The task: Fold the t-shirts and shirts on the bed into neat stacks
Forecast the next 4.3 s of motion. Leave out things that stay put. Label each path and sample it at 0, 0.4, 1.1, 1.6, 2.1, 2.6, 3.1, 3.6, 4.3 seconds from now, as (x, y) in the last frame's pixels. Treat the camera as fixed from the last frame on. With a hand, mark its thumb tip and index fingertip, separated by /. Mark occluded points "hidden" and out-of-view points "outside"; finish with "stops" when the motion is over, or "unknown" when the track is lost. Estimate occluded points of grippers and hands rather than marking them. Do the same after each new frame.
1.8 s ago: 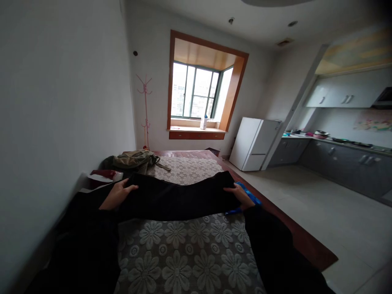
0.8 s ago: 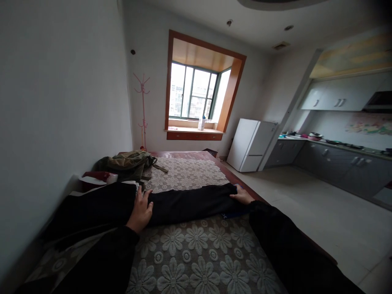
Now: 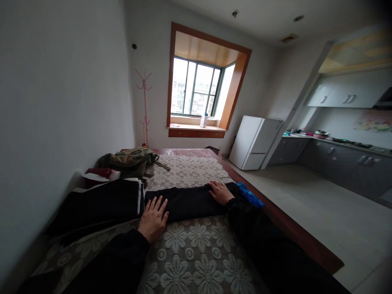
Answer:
black printed t-shirt: (187, 203) (188, 204) (194, 202) (194, 202) (205, 205) (209, 232) (197, 229) (195, 231) (205, 227)
left hand: (166, 214)/(168, 202) (162, 214)/(166, 201) (155, 197)/(158, 192) (156, 195)/(159, 191) (155, 225)/(156, 222) (149, 291)/(154, 285) (157, 199)/(156, 198) (156, 194)/(151, 194) (156, 197)/(151, 195)
right hand: (211, 193)/(208, 186) (223, 190)/(221, 187) (233, 189)/(229, 183) (235, 190)/(232, 187) (262, 200)/(259, 198) (277, 244)/(275, 247) (235, 188)/(234, 189) (233, 189)/(233, 188) (260, 190)/(260, 188)

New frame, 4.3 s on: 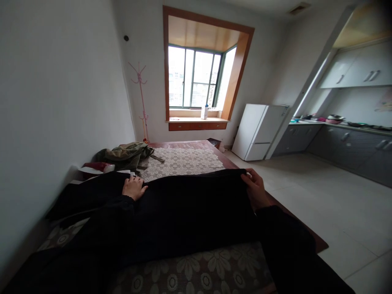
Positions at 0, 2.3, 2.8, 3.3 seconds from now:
black printed t-shirt: (191, 212) (207, 293) outside (195, 259)
right hand: (241, 176)/(243, 174) outside outside outside

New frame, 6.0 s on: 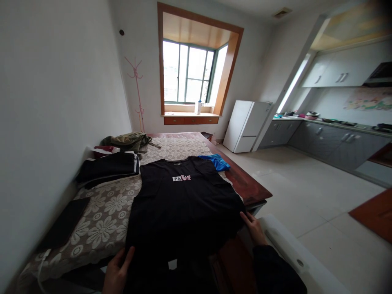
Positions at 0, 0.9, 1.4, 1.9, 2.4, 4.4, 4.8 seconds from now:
black printed t-shirt: (185, 206) (185, 202) (184, 201) (183, 201) (186, 197) (189, 195) (190, 193)
left hand: (134, 247)/(133, 249) (154, 233)/(153, 209) (171, 213)/(168, 198) (142, 210)/(143, 205) (136, 197)/(135, 198) (158, 173)/(158, 172) (158, 174)/(159, 168)
right hand: (242, 213)/(241, 212) (227, 215)/(224, 195) (205, 200)/(202, 188) (209, 200)/(208, 189) (156, 202)/(149, 189) (158, 192)/(156, 191) (161, 186)/(159, 181)

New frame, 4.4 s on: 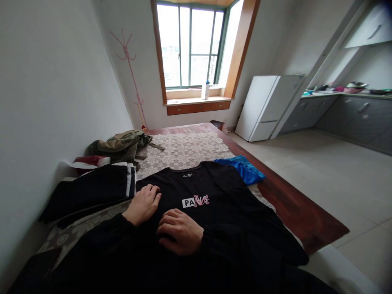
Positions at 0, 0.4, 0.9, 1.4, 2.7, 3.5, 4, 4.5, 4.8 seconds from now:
black printed t-shirt: (207, 233) (208, 227) (203, 226) (203, 225) (199, 227) (199, 239) (199, 234) (202, 231) (203, 228)
left hand: (158, 197)/(159, 192) (160, 196)/(161, 185) (161, 197)/(159, 184) (162, 196)/(160, 183) (166, 191)/(162, 177) (165, 207)/(165, 191) (188, 192)/(184, 179) (184, 187)/(184, 175) (184, 187)/(187, 177)
right hand: (158, 246)/(156, 239) (163, 226)/(159, 219) (229, 165)/(227, 163) (235, 167)/(234, 165) (217, 175)/(222, 165) (216, 187)/(215, 174) (193, 184)/(196, 172) (194, 185)/(191, 173) (191, 188)/(187, 177)

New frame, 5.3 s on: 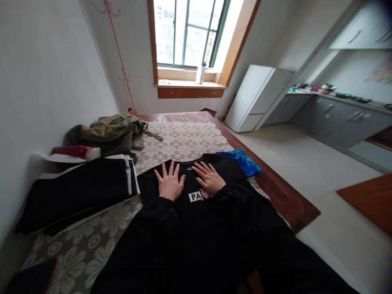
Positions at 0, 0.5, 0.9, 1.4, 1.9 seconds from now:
black printed t-shirt: (203, 225) (213, 234) (214, 233) stops
right hand: (197, 180)/(192, 168) (195, 209)/(194, 191) (196, 220)/(196, 198) (196, 222)/(196, 199) (242, 232)/(241, 211)

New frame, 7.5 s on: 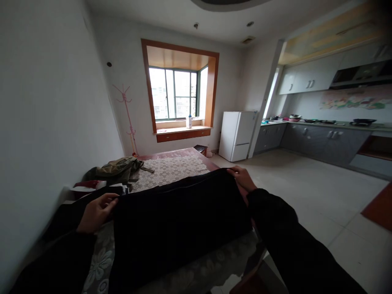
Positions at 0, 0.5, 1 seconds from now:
black printed t-shirt: (183, 227) (179, 218) (176, 219)
left hand: (119, 201)/(119, 200) (130, 193)/(130, 194) (132, 192)/(130, 193)
right hand: (227, 170)/(226, 174) (212, 174)/(210, 174) (210, 178)/(209, 176)

